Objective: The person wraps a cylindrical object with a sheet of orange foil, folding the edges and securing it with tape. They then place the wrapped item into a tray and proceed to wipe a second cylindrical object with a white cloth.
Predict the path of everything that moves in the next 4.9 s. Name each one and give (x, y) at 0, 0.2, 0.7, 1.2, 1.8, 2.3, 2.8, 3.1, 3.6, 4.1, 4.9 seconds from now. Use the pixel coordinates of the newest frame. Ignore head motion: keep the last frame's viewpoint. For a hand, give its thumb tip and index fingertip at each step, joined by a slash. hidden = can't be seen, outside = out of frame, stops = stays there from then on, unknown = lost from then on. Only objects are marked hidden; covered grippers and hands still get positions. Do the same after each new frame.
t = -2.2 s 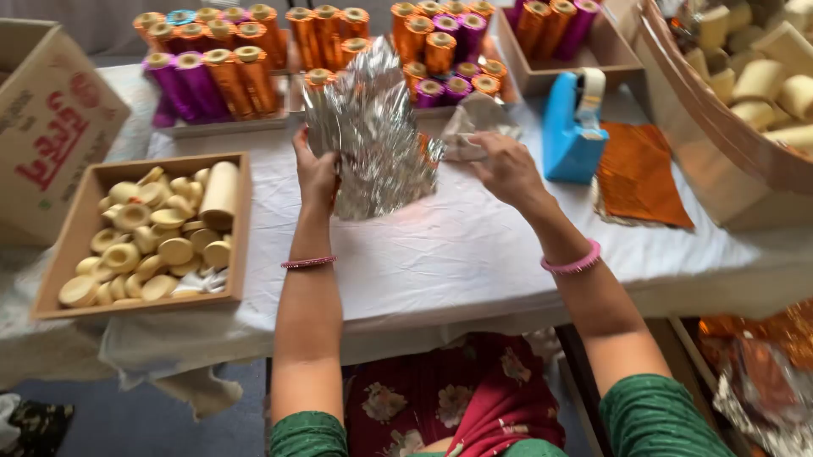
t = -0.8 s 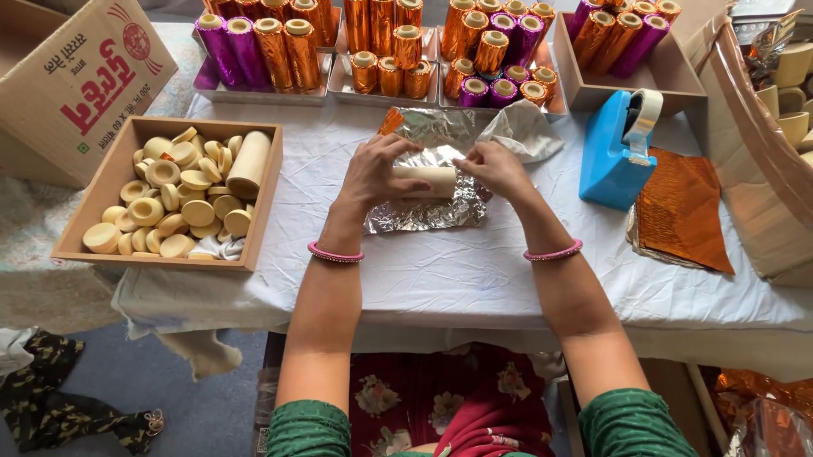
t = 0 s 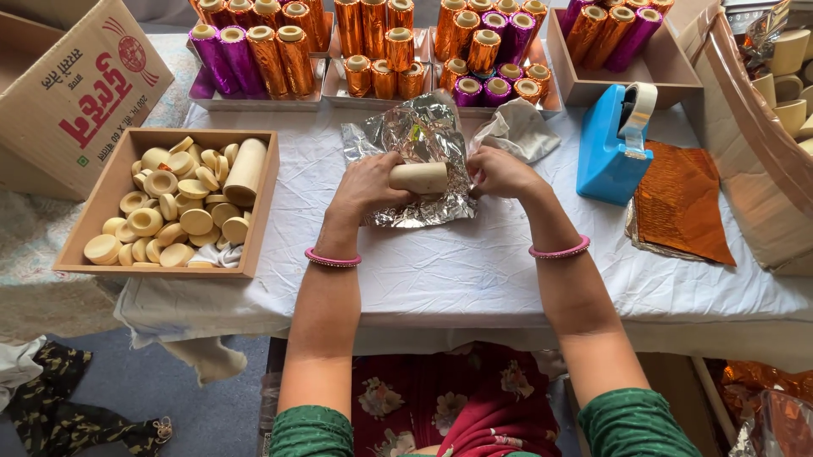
orange and silver foil sheet: (409, 155) (413, 151) (414, 156) (415, 160) (422, 174) (437, 184) (435, 186) (433, 161) (396, 106) (423, 175) (406, 167)
cream hollow cylinder: (418, 178) (420, 176) (424, 183) (422, 186) (435, 187) (430, 189) (426, 191) (409, 157) (375, 120) (413, 183) (405, 168)
small orange foil scrap: hidden hidden hidden hidden hidden hidden hidden hidden (467, 156) (503, 163) outside
left hand: (413, 200)/(403, 167) (410, 198)/(401, 167) (410, 202)/(406, 165) (407, 208)/(404, 168) (430, 163)/(452, 135) (425, 184)/(430, 178) (416, 206)/(416, 167) (412, 178)/(402, 141) (375, 132)/(372, 122) (413, 194)/(401, 165) (393, 190)/(385, 157)
right hand: (473, 194)/(470, 178) (481, 177)/(473, 170) (489, 165)/(485, 161) (455, 176)/(444, 169) (458, 169)/(455, 162) (462, 162)/(453, 156) (460, 172)/(441, 161) (462, 173)/(464, 177) (492, 132)/(480, 139) (508, 145)/(506, 143) outside

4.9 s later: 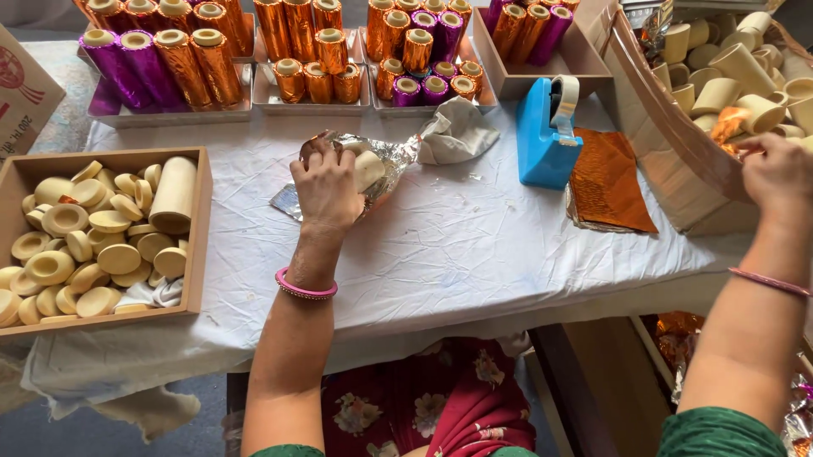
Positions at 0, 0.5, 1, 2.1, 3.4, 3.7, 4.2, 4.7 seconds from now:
orange and silver foil sheet: (368, 171) (361, 159) (330, 200) (354, 192) (361, 194) (378, 203) (370, 176) (372, 176)
cream hollow cylinder: (365, 171) (368, 175) (341, 136) (397, 151) (390, 152) (362, 184) stops
left hand: (357, 195)/(345, 162) (350, 195)/(357, 154) (351, 148)/(321, 134) (361, 207)/(345, 156) (357, 230)/(334, 170) (358, 232)/(338, 162) (358, 201)/(350, 174) (355, 204)/(352, 177)
right hand: (756, 153)/(747, 148) (688, 120)/(724, 105) (372, 212)/(389, 212) (380, 169)/(404, 135) (394, 158)/(404, 114) (372, 195)/(376, 162) (384, 244)/(384, 219) (382, 240)/(384, 231)

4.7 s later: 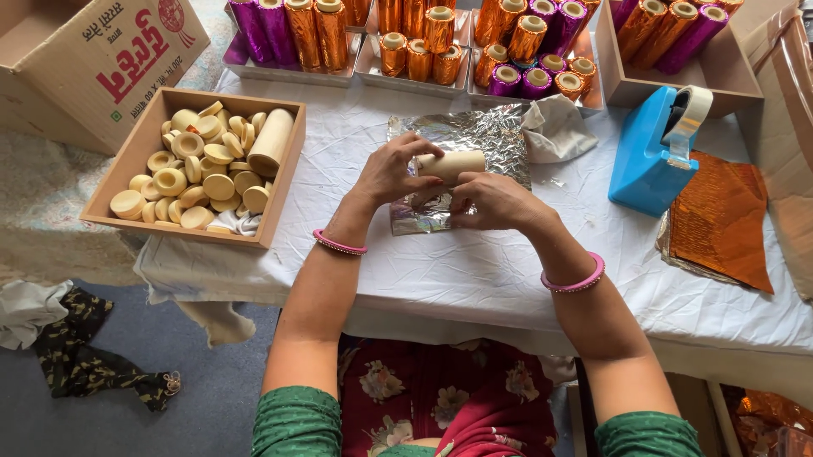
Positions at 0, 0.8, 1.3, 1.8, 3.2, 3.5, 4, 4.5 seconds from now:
orange and silver foil sheet: (460, 159) (460, 144) (465, 148) (459, 154) (473, 160) (461, 161) (455, 176) (457, 189)
left hand: (437, 184)/(439, 156) (432, 182)/(440, 158) (434, 153)/(431, 154) (408, 135)/(401, 125) (433, 187)/(448, 156) (435, 189)/(444, 152) (445, 184)/(437, 159) (442, 194)/(435, 174)
right hand: (456, 225)/(460, 217) (460, 201)/(476, 167) (447, 188)/(451, 164) (459, 185)/(454, 154) (512, 139)/(518, 147) (459, 193)/(461, 159) (465, 192)/(464, 168) (465, 183)/(464, 170)

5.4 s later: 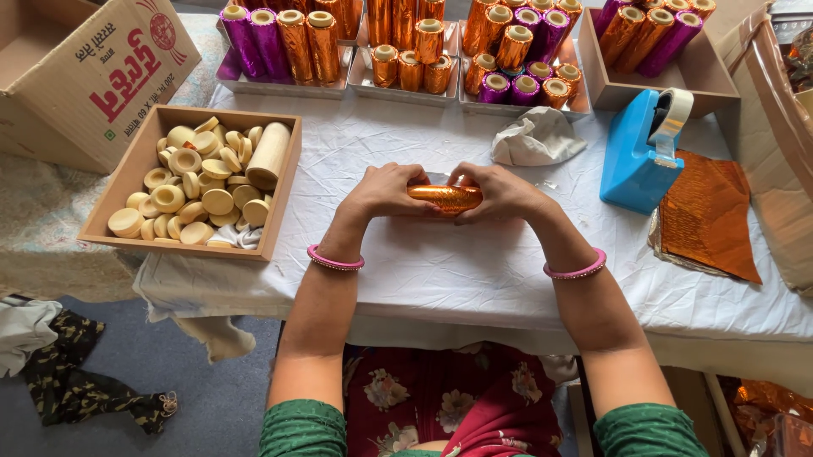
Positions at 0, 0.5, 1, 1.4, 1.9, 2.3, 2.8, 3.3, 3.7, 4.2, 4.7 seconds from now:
orange and silver foil sheet: (445, 198) (447, 194) (452, 181) (455, 164) (456, 148) (452, 157) (451, 156) (448, 155) (464, 151) (467, 146) (468, 144)
left hand: (435, 211)/(424, 188) (435, 198)/(414, 188) (443, 194)/(438, 164) (445, 152)/(437, 135) (433, 168)/(440, 139) (435, 173)/(430, 151) (436, 169)/(434, 153) (436, 159)/(435, 149) stops
right hand: (460, 225)/(451, 186) (458, 214)/(454, 183) (462, 179)/(462, 167) (455, 188)/(461, 156) (468, 166)/(467, 128) (467, 167)/(464, 143) (460, 158)/(461, 149) (459, 156)/(457, 154) (620, 107)/(621, 103) (673, 140)/(670, 155) (676, 139)/(672, 138)

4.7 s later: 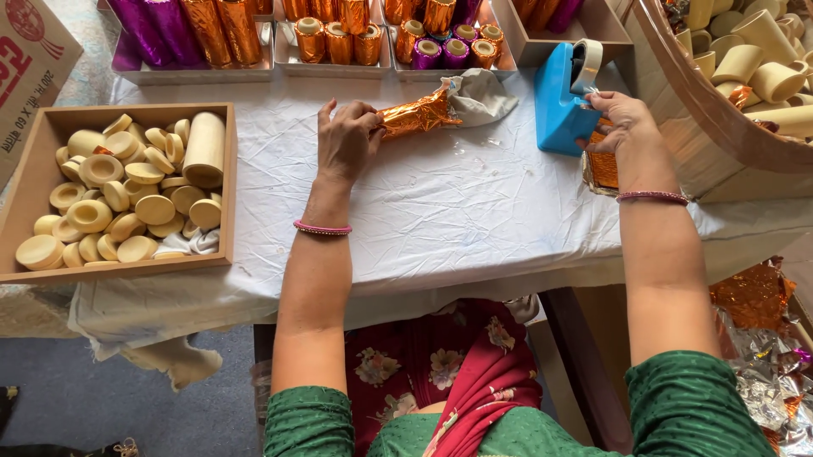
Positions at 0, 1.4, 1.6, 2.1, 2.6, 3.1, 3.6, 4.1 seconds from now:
orange and silver foil sheet: (412, 117) (412, 115) (410, 114) (414, 113) (411, 119) (397, 132) stops
piece of clear tape: hidden (592, 95) (590, 96) (596, 110) (552, 128) hidden hidden hidden
left hand: (383, 130)/(382, 121) (384, 128)/(382, 118) (382, 128)/(381, 118) (383, 127)/(381, 117) (384, 132)/(381, 98) (385, 145)/(392, 95) (375, 132)/(383, 124) (381, 128)/(383, 126)
right hand: (592, 94)/(588, 94) (597, 101)/(621, 85) (590, 108)/(617, 90) (588, 114)/(611, 108) (544, 130)/(562, 120) (401, 151)/(398, 119) (411, 137)/(400, 123) (401, 132)/(400, 124)

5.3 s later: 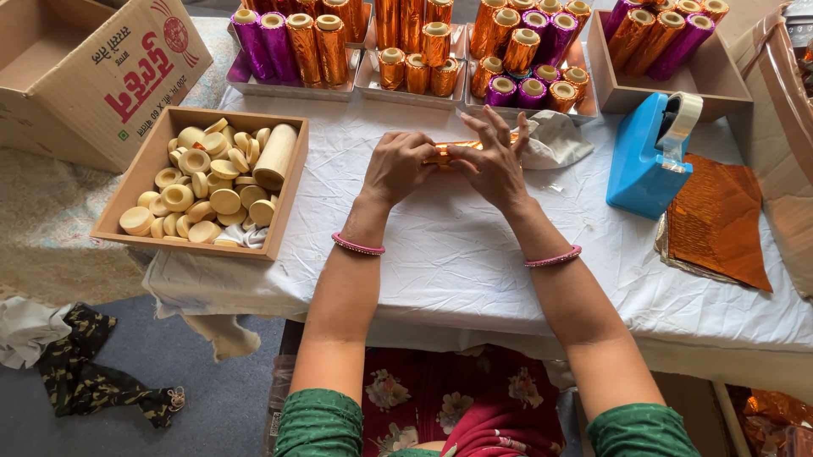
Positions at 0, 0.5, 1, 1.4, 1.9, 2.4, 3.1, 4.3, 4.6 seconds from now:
left hand: (436, 163)/(435, 154) (434, 152)/(435, 144) (442, 150)/(443, 139) (444, 150)/(441, 141) (441, 148)/(441, 145) (435, 146)/(437, 141) (434, 161)/(434, 127) (435, 165)/(441, 125) (442, 143)/(403, 100)
right hand: (451, 165)/(447, 151) (455, 147)/(466, 112) (450, 152)/(464, 111) (443, 158)/(453, 125) (449, 155)/(453, 153) (445, 165)/(450, 166) (458, 158)/(465, 115) (444, 168)/(454, 140) (456, 175)/(453, 121)

